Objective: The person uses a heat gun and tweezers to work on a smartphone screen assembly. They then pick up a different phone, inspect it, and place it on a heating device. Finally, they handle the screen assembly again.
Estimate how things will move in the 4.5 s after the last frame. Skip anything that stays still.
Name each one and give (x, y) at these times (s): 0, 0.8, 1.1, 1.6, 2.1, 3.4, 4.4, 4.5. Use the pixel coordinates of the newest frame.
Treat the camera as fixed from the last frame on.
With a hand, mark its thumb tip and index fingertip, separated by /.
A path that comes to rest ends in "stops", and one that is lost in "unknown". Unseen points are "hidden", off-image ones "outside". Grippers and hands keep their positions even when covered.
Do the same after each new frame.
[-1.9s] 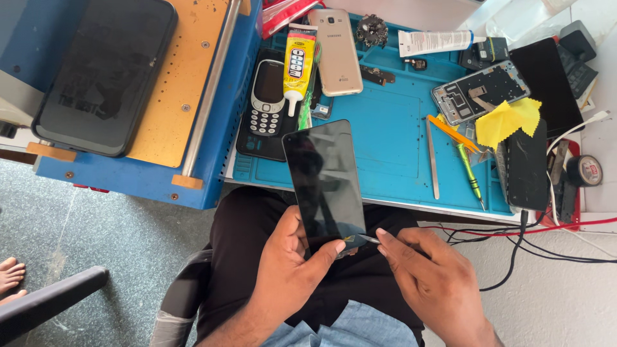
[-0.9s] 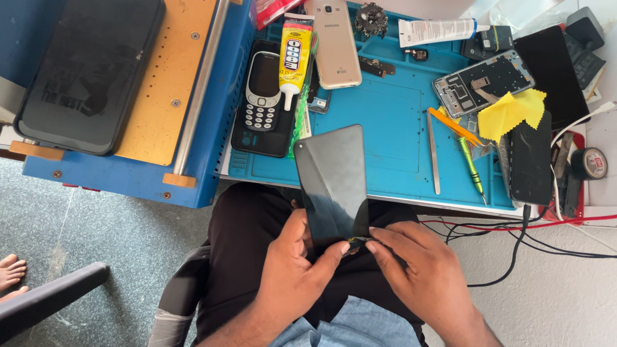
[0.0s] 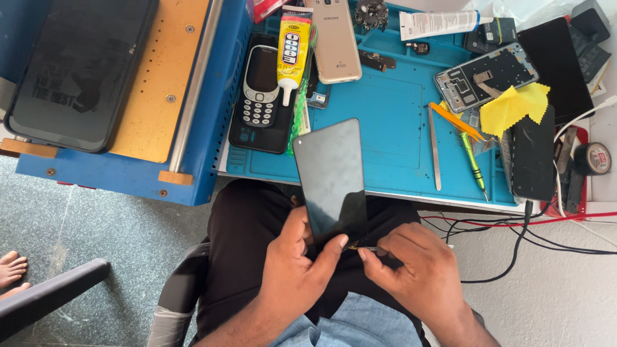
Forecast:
smartphone screen assembly with copper backing: (332, 182) (341, 189) (345, 193) (338, 195) (330, 190) stops
metal tweezers: (377, 251) (411, 241) (416, 243) (412, 249) (395, 265) (389, 253) stops
left hand: (341, 239)/(324, 209) (350, 253)/(354, 243) (353, 258)/(354, 250) (344, 257)/(346, 249) (342, 245)/(346, 222) (347, 244)/(350, 215) stops
right hand: (364, 254)/(384, 253) (372, 251)/(396, 243) (370, 258)/(395, 249) (369, 266)/(396, 258) (371, 277)/(394, 269) (364, 263)/(390, 255) stops

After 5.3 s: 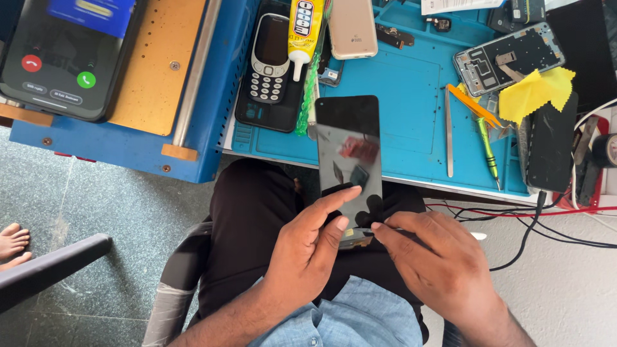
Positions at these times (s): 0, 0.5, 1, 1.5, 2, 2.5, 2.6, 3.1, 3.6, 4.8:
smartphone screen assembly with copper backing: (350, 166) (348, 164) (349, 163) (353, 162) (347, 162) (335, 163) (338, 160) (341, 162) (338, 174) (385, 103)
metal tweezers: (419, 232) (420, 232) (416, 230) (421, 228) (411, 225) (413, 233) (416, 233) (418, 228) hidden (462, 223)
left hand: (345, 222)/(354, 192) (346, 223)/(354, 191) (347, 222)/(356, 190) (349, 231)/(361, 192) (346, 226)/(354, 182) (338, 222)/(340, 172) (337, 221)/(316, 160) (332, 214)/(329, 164) (332, 224)/(309, 151) (376, 95)/(388, 93)
right hand: (389, 246)/(380, 228) (385, 242)/(379, 227) (372, 247)/(379, 228) (368, 238)/(391, 230) (365, 235)/(391, 226) (376, 239)/(398, 230) (380, 240)/(402, 231) (397, 233)/(402, 233) (393, 252)/(393, 247) (435, 220)/(446, 221)

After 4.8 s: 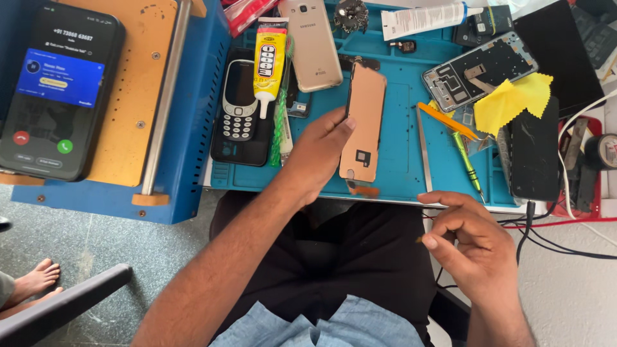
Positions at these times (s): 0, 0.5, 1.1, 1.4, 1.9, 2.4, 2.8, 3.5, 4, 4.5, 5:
smartphone screen assembly with copper backing: (363, 123) (360, 110) (365, 112) (365, 112) (370, 113) stops
metal tweezers: (451, 238) (447, 222) (427, 201) (408, 187) (400, 188) (398, 190) (397, 189) (398, 188) (402, 189) (384, 205) (387, 198)
left hand: (352, 118)/(368, 113) (350, 114)/(334, 71) (344, 211)/(343, 180) (349, 209)/(348, 178) (353, 210)/(352, 182) (352, 212)/(354, 183) (355, 214)/(359, 184) (357, 216)/(359, 184) (357, 216)/(359, 184) (350, 207)/(343, 184) (335, 198)/(340, 174)
right hand: (424, 236)/(435, 236) (417, 215)/(430, 216) (397, 197)/(414, 198) (380, 185)/(400, 189) (378, 186)/(396, 191) (377, 187)/(395, 197) (377, 186)/(396, 195) (383, 182)/(398, 188) (390, 185)/(400, 183) (390, 210)/(374, 182) (400, 207)/(376, 173)

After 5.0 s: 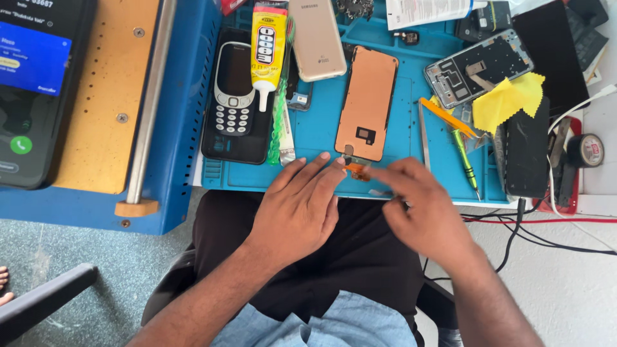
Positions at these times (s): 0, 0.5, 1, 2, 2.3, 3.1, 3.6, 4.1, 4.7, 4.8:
smartphone screen assembly with copper backing: (366, 104) (367, 103) (367, 103) (370, 101) (369, 101) (409, 105) (329, 247) (313, 251) (310, 248) (309, 245)
metal tweezers: (388, 196) (386, 196) (388, 202) (436, 120) (438, 128) (444, 148) stops
left hand: (331, 195)/(337, 171) (332, 192)/(338, 170) (331, 191)/(338, 171) (334, 190)/(339, 170) (334, 196)/(341, 173) (325, 196)/(338, 176) (303, 251)/(349, 230) (278, 241)/(336, 250) (280, 236)/(336, 247) (276, 233)/(335, 242)
right hand: (394, 203)/(371, 168) (394, 206)/(369, 170) (393, 203)/(369, 173) (435, 127)/(441, 87) (413, 70)/(404, 54) (439, 75)/(448, 46) (365, 203)/(360, 193) (342, 215)/(336, 205) (351, 201)/(342, 199) (352, 190)/(345, 184)

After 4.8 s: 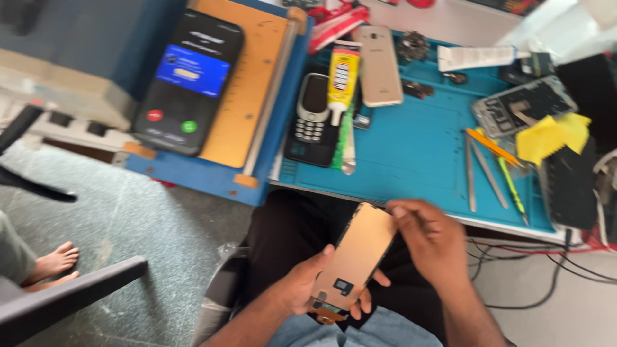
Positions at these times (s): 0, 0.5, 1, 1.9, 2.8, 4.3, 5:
smartphone screen assembly with copper backing: (354, 256) (353, 253) (352, 255) (346, 248) (337, 238) (346, 229) (348, 227)
left hand: (327, 240)/(378, 257) (328, 235)/(376, 245) (330, 233)/(377, 241) (314, 232)/(368, 246) (303, 232)/(358, 225) (342, 279)/(353, 228) (348, 279)/(352, 225)
right hand: (398, 209)/(391, 203) (239, 141)/(188, 119) (218, 139)/(172, 122) (424, 249)/(414, 246) (328, 324)/(347, 289) (353, 283)/(361, 273) (357, 282)/(379, 245)

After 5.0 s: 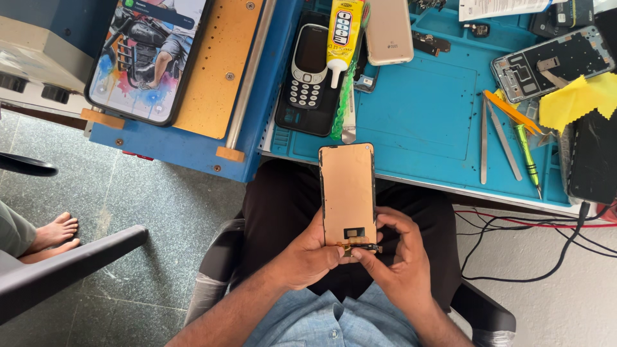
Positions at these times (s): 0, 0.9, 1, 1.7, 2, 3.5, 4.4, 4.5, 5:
smartphone screen assembly with copper backing: (348, 198) (351, 198) (352, 198) (354, 200) (356, 202) (356, 205) (357, 209) (357, 211) (352, 212)
left hand: (346, 250)/(352, 196) (351, 247)/(353, 198) (352, 246)/(353, 198) (349, 250)/(354, 200) (349, 252)/(357, 206) (350, 256)/(359, 212) (354, 261)/(362, 215) (355, 257)/(361, 217) (351, 249)/(357, 219)
right hand: (355, 253)/(380, 216) (378, 242)/(372, 216) (378, 244)/(372, 217) (373, 247)/(371, 218) (371, 246)/(370, 224) (370, 247)/(367, 226) (370, 253)/(367, 232) (368, 255)/(366, 234) (362, 255)/(358, 236)

